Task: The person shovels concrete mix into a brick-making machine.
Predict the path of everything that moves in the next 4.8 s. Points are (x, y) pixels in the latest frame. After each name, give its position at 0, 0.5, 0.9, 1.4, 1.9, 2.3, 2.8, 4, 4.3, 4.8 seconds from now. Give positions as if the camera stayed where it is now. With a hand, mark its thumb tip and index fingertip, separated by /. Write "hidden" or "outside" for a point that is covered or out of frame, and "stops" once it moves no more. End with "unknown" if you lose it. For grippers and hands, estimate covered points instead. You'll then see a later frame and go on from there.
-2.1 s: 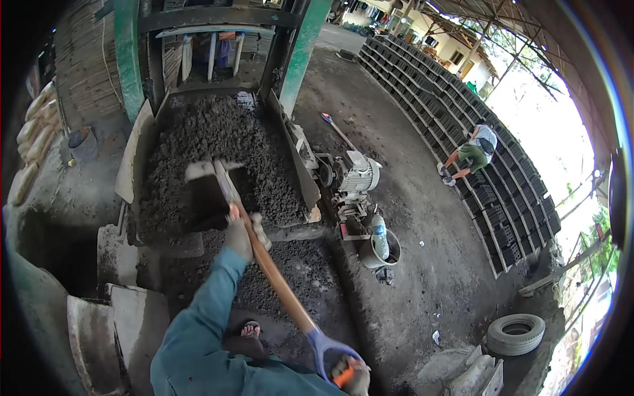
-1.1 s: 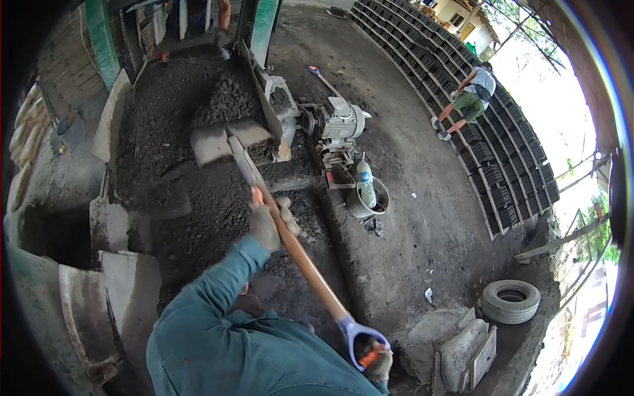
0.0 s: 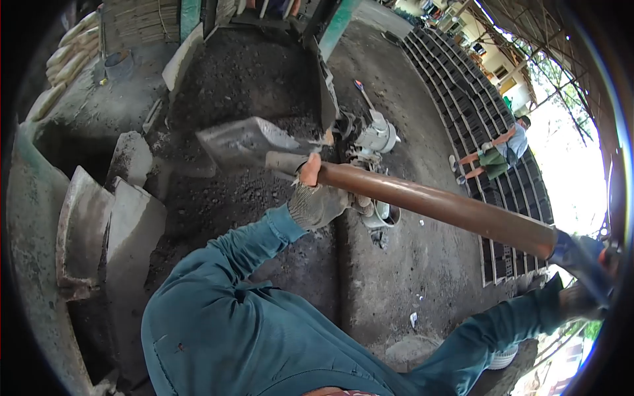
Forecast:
wooden shovel with blue handle: (357, 181) (296, 96) (267, 142) (252, 288) (173, 388) (172, 393) (193, 376) outside (104, 395) (113, 348)
left hand: (306, 151)/(361, 172) (257, 70)/(273, 76) (293, 139)/(301, 146) (208, 284)/(220, 284) (151, 363)/(154, 356) (156, 379)/(158, 377) (189, 358)/(193, 356) (105, 391)/(103, 375) (104, 383)/(103, 367) (125, 345)/(135, 341)

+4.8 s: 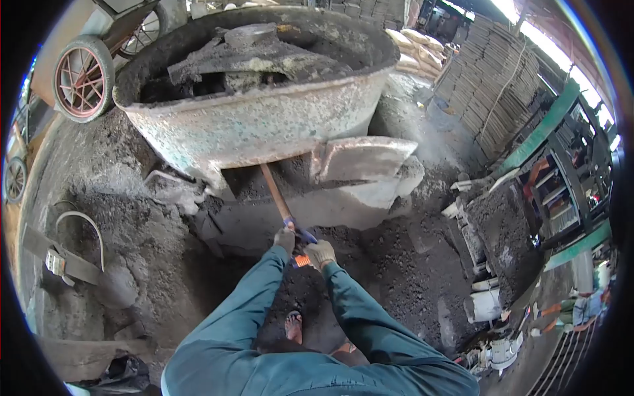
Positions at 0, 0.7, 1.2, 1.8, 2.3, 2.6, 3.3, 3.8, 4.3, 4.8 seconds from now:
wooden shovel with blue handle: (281, 206) (319, 270) (363, 352) (517, 324) (423, 347) (369, 358) (249, 373) (252, 384) (255, 350) (356, 305)
left hand: (291, 220)/(296, 231) (309, 236)/(312, 242) (367, 331)/(367, 334) (525, 310)/(521, 312) (416, 324)/(414, 329) (352, 340)/(352, 343) outside outside outside (264, 340)/(277, 346)
right hand: (307, 248)/(311, 249) (377, 345)/(375, 343) outside (465, 391)/(468, 393) (467, 384)/(464, 380) (406, 364)/(396, 363) (263, 338)/(265, 339) (244, 373)/(245, 375) (250, 335)/(252, 337) (365, 292)/(364, 291)

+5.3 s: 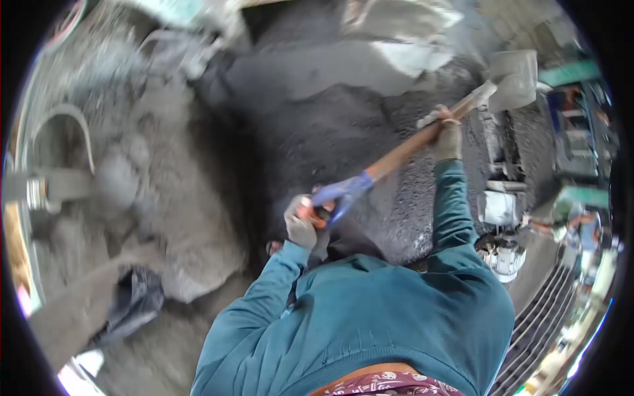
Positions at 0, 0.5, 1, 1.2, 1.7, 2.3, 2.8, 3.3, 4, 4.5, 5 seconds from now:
wooden shovel with blue handle: (416, 144) (271, 273) (288, 213) (314, 213) (490, 100) (510, 179) (313, 253) (256, 214) (285, 243) (285, 273) (267, 226)
left hand: (307, 207)/(316, 211) (252, 356)/(261, 352) (253, 278)/(265, 279) (259, 282)/(272, 286) (395, 97)/(394, 106) (408, 180)/(403, 161) (280, 341)/(273, 333) (265, 270)/(262, 266) (274, 311)/(265, 307) (296, 344)/(304, 336) (268, 282)/(274, 280)
right hand: (443, 112)/(434, 111) (264, 275)/(265, 275) (283, 202)/(285, 203) (309, 200)/(310, 200) (499, 88)/(498, 90) (523, 169)/(520, 169) (312, 213)/(315, 214) (249, 196)/(251, 197) (282, 216)/(284, 217) (276, 267)/(279, 272) (260, 217)/(262, 217)

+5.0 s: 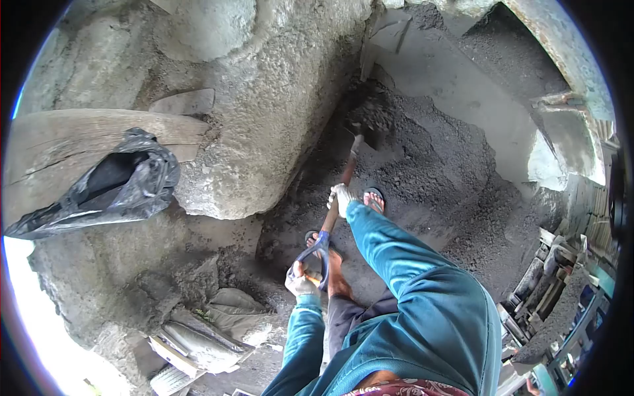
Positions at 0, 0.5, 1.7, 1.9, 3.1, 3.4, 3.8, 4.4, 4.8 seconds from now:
wooden shovel with blue handle: (337, 203) (405, 280) (471, 326) (479, 317) (407, 346) (400, 334) (453, 306) (449, 306) (491, 326)
left hand: (297, 261)/(302, 263) (329, 346)/(346, 327) (452, 253)/(448, 256) (461, 246)/(457, 250) (401, 336)/(399, 340) (388, 327)/(385, 330) (450, 295)/(447, 298) (469, 301)/(464, 301) (504, 329)/(501, 326)
right hand: (333, 186)/(334, 187) (414, 229)/(403, 234) (498, 394)/(513, 381) outside/(510, 392) (357, 384)/(354, 384) (360, 376)/(360, 377) (420, 339)/(419, 339) (353, 366)/(351, 364) (394, 378)/(393, 376)

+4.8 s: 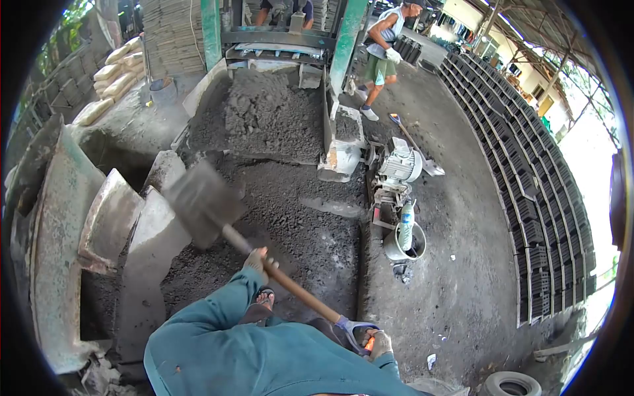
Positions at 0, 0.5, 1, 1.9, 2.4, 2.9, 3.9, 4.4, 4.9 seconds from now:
wooden shovel with blue handle: (267, 269) (268, 303) (300, 286) (273, 196) (271, 136) (311, 244) (297, 161) (260, 115) (236, 241)
left hand: (265, 249)/(264, 254) (262, 293)/(272, 293) (325, 288)/(327, 291) (256, 174)/(280, 185) (266, 101)/(278, 110) (314, 241)/(312, 246) (270, 137)/(302, 153) (253, 101)/(262, 104) (236, 239)/(242, 242)
right hand: (370, 331)/(369, 331) (388, 327)/(385, 321) (389, 356)/(387, 355) (349, 352)/(344, 355) (306, 238)/(305, 237) (340, 394)/(338, 392) unknown

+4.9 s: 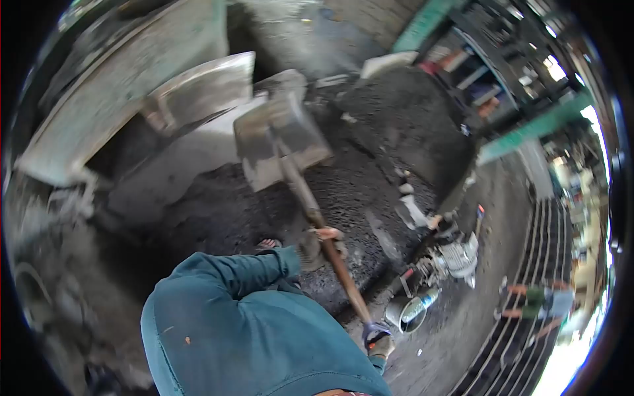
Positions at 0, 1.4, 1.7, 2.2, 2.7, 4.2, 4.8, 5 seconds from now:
wooden shovel with blue handle: (315, 218) (257, 143) (273, 162) (246, 192) (241, 184) (252, 183) (252, 192) (240, 197)
curved metal mixer door: (201, 91) (201, 91) (201, 91) (201, 91) (201, 91) (197, 98) (141, 158) (133, 153)
left hand: (333, 232)/(334, 236) (218, 132)/(221, 136) (240, 164)/(250, 169) (132, 184)/(121, 190) (165, 159)/(149, 160) (211, 69)/(204, 74) (113, 192)/(108, 191) (95, 181)/(92, 177)
right hand: (382, 333)/(381, 332) (402, 136)/(396, 136) (385, 147)/(385, 132) (291, 192)/(296, 179) (280, 184)/(286, 172) (296, 174)/(299, 165) (294, 172)/(296, 166) (275, 176)/(277, 172)

